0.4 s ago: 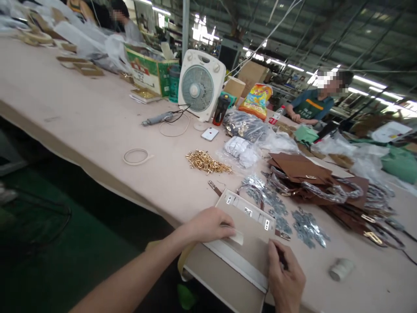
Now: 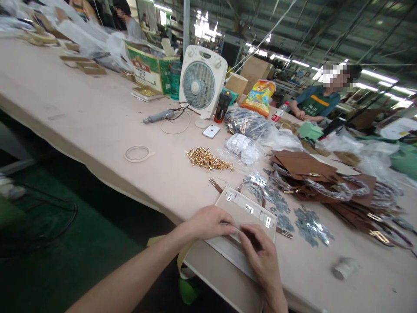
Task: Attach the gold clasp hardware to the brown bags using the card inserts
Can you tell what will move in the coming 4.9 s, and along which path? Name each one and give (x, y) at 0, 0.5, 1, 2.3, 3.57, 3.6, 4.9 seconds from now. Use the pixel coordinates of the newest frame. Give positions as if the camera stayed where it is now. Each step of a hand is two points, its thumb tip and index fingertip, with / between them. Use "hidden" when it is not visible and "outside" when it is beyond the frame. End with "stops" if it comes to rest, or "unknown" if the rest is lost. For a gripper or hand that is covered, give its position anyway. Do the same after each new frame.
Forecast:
long tape strip with tan backing: (182, 256) (184, 255) (184, 258) (205, 250) (203, 255) (202, 255) (198, 261)
small dark snips: (254, 241) (252, 242) (253, 240) hidden (276, 218) (278, 218) (250, 233)
left hand: (235, 230)/(237, 231) (236, 229)/(238, 231) (239, 230)/(240, 231) (245, 224)/(244, 224) (246, 224)/(246, 220) (245, 225)/(246, 220) (234, 229)/(244, 221)
right hand: (241, 234)/(240, 229) (242, 235)/(239, 238) (245, 234)/(242, 235) (277, 218)/(274, 224) (269, 213)/(270, 209) (269, 212)/(269, 210) (241, 227)/(238, 225)

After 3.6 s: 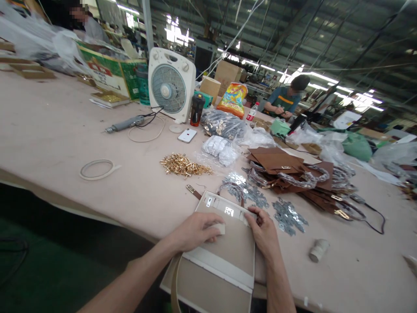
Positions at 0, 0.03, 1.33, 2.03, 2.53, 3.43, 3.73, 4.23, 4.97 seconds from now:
long tape strip with tan backing: (175, 280) (175, 280) (173, 287) (160, 284) (186, 280) (187, 281) (190, 281) (197, 280) (184, 285)
small dark snips: (255, 217) (257, 218) (229, 241) (229, 244) (233, 244) (230, 246) (233, 239) (237, 228) (241, 214)
left hand: (223, 232)/(225, 226) (223, 232)/(226, 226) (212, 239)/(222, 228) (212, 242)/(215, 240) (213, 236)/(215, 240) (214, 238)/(216, 241) (214, 238)/(216, 240) (215, 226)/(215, 230) (211, 242)/(217, 239)
right hand: (248, 213)/(249, 209) (248, 213)/(249, 210) (220, 235)/(216, 234) (219, 239)/(217, 239) (222, 239)/(222, 234) (221, 240)/(217, 242) (222, 239)/(218, 242) (236, 236)/(234, 236) (231, 207)/(229, 211)

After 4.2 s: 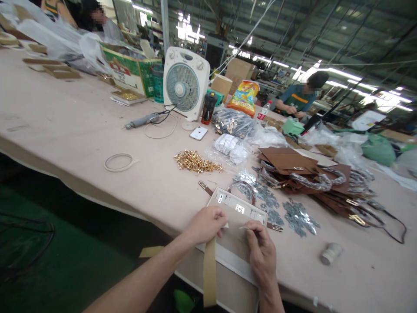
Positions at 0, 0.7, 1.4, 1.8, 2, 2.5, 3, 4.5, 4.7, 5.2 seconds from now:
long tape strip with tan backing: (210, 268) (198, 270) (198, 268) (197, 266) (198, 269) (197, 268) (197, 271) (199, 266) (201, 266) (184, 273)
small dark snips: (248, 223) (252, 210) (249, 208) (250, 206) (249, 205) (257, 216) (231, 231) hidden hidden hidden
left hand: (227, 220)/(226, 224) (224, 234)/(228, 232) (223, 233)/(228, 231) (224, 231)/(230, 228) (224, 228)/(230, 221) (219, 227)/(224, 200) (216, 232)/(228, 215) (216, 220)/(217, 225) (215, 219)/(217, 223) (215, 234)/(218, 231)
right hand: (248, 230)/(245, 231) (243, 204)/(240, 207) (241, 203)/(238, 206) (238, 205)/(241, 195) (239, 201)/(239, 198) (247, 206)/(250, 200) (222, 227)/(218, 221) (223, 227)/(218, 227) (230, 229)/(226, 228) (227, 198)/(225, 197)

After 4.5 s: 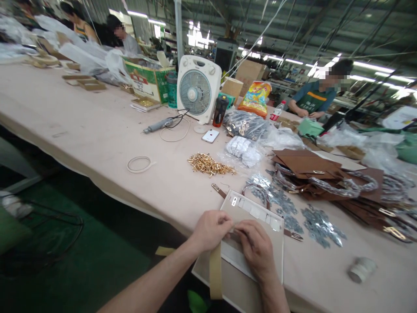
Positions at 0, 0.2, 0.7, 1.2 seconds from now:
long tape strip with tan backing: (216, 268) (218, 268) (201, 274) (203, 274)
left hand: (232, 224)/(233, 229) (231, 222)/(233, 226) (231, 237)/(234, 234) (230, 238)/(234, 236)
right hand: (240, 231)/(234, 231) (246, 234)/(243, 232) (243, 201)/(241, 200) (236, 198)/(234, 199)

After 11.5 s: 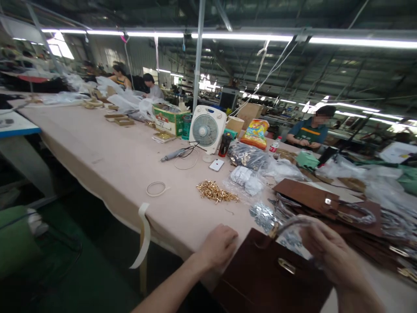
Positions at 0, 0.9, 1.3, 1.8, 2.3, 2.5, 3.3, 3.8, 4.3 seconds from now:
left hand: (239, 247)/(241, 242) (227, 222)/(226, 225) (227, 228)/(225, 226) (224, 227)/(223, 227) (223, 213)/(224, 209) (228, 215)/(227, 206) (230, 213)/(229, 207) (231, 215)/(224, 211) (228, 211)/(227, 211)

